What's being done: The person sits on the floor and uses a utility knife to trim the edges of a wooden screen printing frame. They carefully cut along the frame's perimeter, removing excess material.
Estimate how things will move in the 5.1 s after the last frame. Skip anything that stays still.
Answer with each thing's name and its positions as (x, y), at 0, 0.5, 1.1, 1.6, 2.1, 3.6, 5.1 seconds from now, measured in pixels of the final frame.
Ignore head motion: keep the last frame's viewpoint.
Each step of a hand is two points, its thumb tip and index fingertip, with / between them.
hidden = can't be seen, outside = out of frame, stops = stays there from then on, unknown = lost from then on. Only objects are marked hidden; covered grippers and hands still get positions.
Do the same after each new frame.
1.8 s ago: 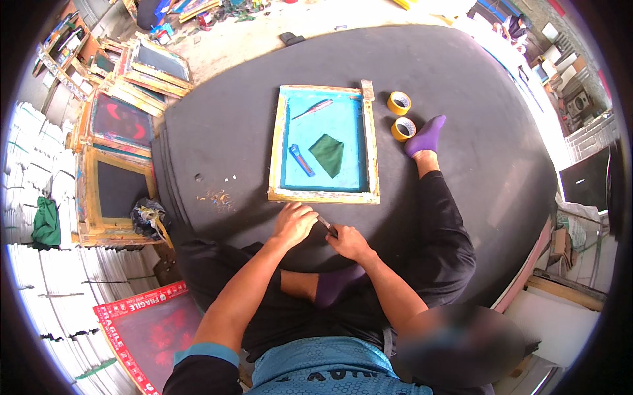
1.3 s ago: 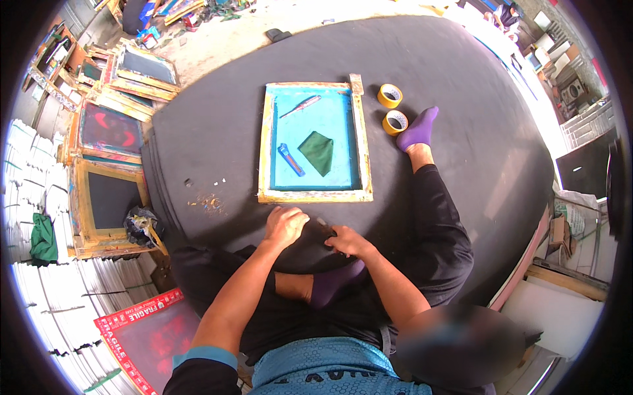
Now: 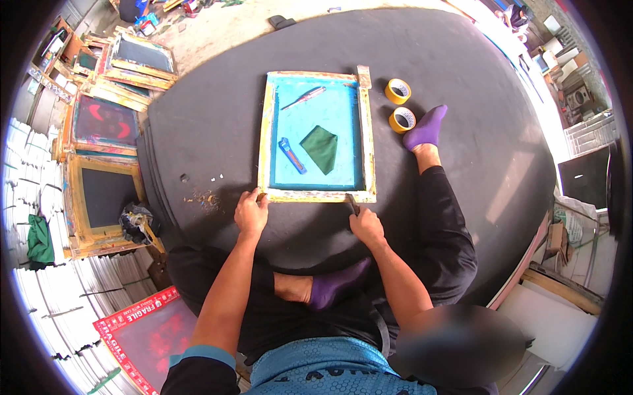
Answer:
dark metal pliers: (354, 207) (332, 222) (333, 223) (342, 216) (342, 211) (323, 222) (341, 214)
left hand: (266, 197)/(257, 189) (296, 213)/(295, 201) (263, 207)/(260, 205) (254, 197)/(245, 197) (269, 197)/(260, 189) (235, 207)/(230, 209) (266, 199)/(258, 195)
right hand: (353, 215)/(359, 214) (330, 229)/(334, 225) (324, 227)/(326, 226) (333, 217)/(337, 223) (338, 218)/(342, 218) (314, 227)/(316, 219) (335, 219)/(333, 218)

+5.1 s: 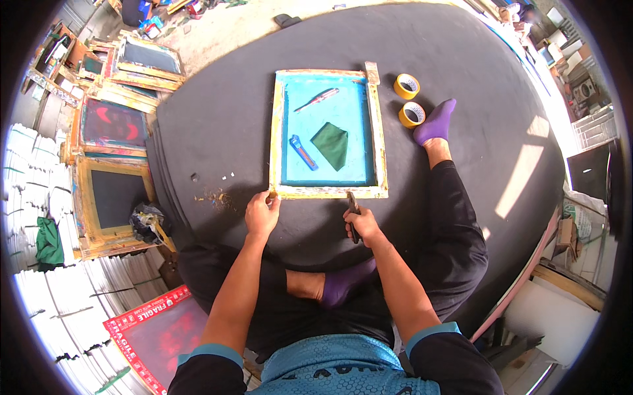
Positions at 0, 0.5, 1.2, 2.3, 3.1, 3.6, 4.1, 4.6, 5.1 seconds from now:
dark metal pliers: (354, 211) (324, 226) (356, 212) (354, 201) (342, 217) (287, 222) (337, 214) (356, 205) (355, 202)
left hand: (278, 197)/(271, 192) (310, 214)/(308, 208) (247, 199)/(242, 205) (276, 199)/(269, 200) (303, 210)/(299, 205) (272, 205)/(274, 209) (263, 196)/(257, 193) (277, 201)/(271, 195) (279, 202)/(271, 196)
right hand: (347, 216)/(345, 215) (320, 237)/(318, 234) (347, 213)/(350, 216) (353, 212)/(358, 219) (337, 224)/(342, 219) (287, 235)/(292, 228) (328, 220)/(330, 218) (348, 210)/(351, 213) (354, 211)/(359, 219)

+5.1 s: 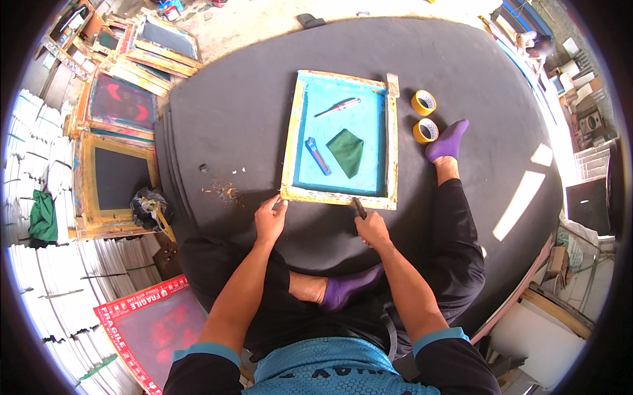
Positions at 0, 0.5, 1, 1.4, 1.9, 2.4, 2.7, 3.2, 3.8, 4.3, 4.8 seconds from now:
dark metal pliers: (360, 209) (355, 206) (359, 202) (360, 204) (357, 208) (363, 207) (362, 205) (362, 209) (306, 228) (297, 231) (319, 232)
left hand: (285, 202)/(278, 195) (286, 201)/(275, 189) (293, 205)/(279, 186) (293, 206)/(279, 186) (291, 209)/(277, 189) (293, 208)/(280, 187) (292, 208)/(279, 189) (291, 208)/(279, 192) (293, 209)/(295, 210) (279, 212)/(279, 219) (260, 199)/(261, 204)
right hand: (359, 218)/(362, 226) (354, 214)/(360, 215) (357, 210)/(360, 217) (357, 212)/(360, 220) (355, 215)/(360, 216) (357, 212)/(363, 222) (361, 214)/(366, 224) (358, 215)/(365, 217) (300, 238)/(306, 240) (290, 240)/(292, 239) (310, 236)/(312, 232)

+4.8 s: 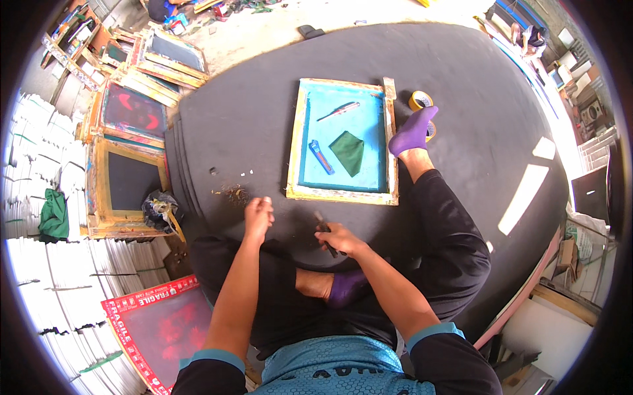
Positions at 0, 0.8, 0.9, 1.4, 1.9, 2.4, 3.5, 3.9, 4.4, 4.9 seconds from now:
dark metal pliers: (325, 231) (358, 219) (358, 219) (360, 216) (346, 226) (319, 230) (355, 213) (356, 215) (346, 225) (316, 228)
left hand: (268, 199)/(269, 205) (289, 205)/(282, 197) (290, 206)/(283, 199) (289, 205)/(283, 197) (304, 210)/(301, 204) (304, 210)/(302, 209) (267, 195)/(267, 199) (268, 196)/(268, 201) (289, 201)/(288, 200) (301, 207)/(300, 209)
right hand: (317, 234)/(318, 231) (351, 220)/(355, 231) (351, 221)/(356, 233) (354, 219)/(359, 225) (338, 228)/(339, 233) (314, 234)/(312, 235) (350, 219)/(351, 229) (351, 219)/(352, 226) (339, 224)/(341, 230) (312, 233)/(306, 228)

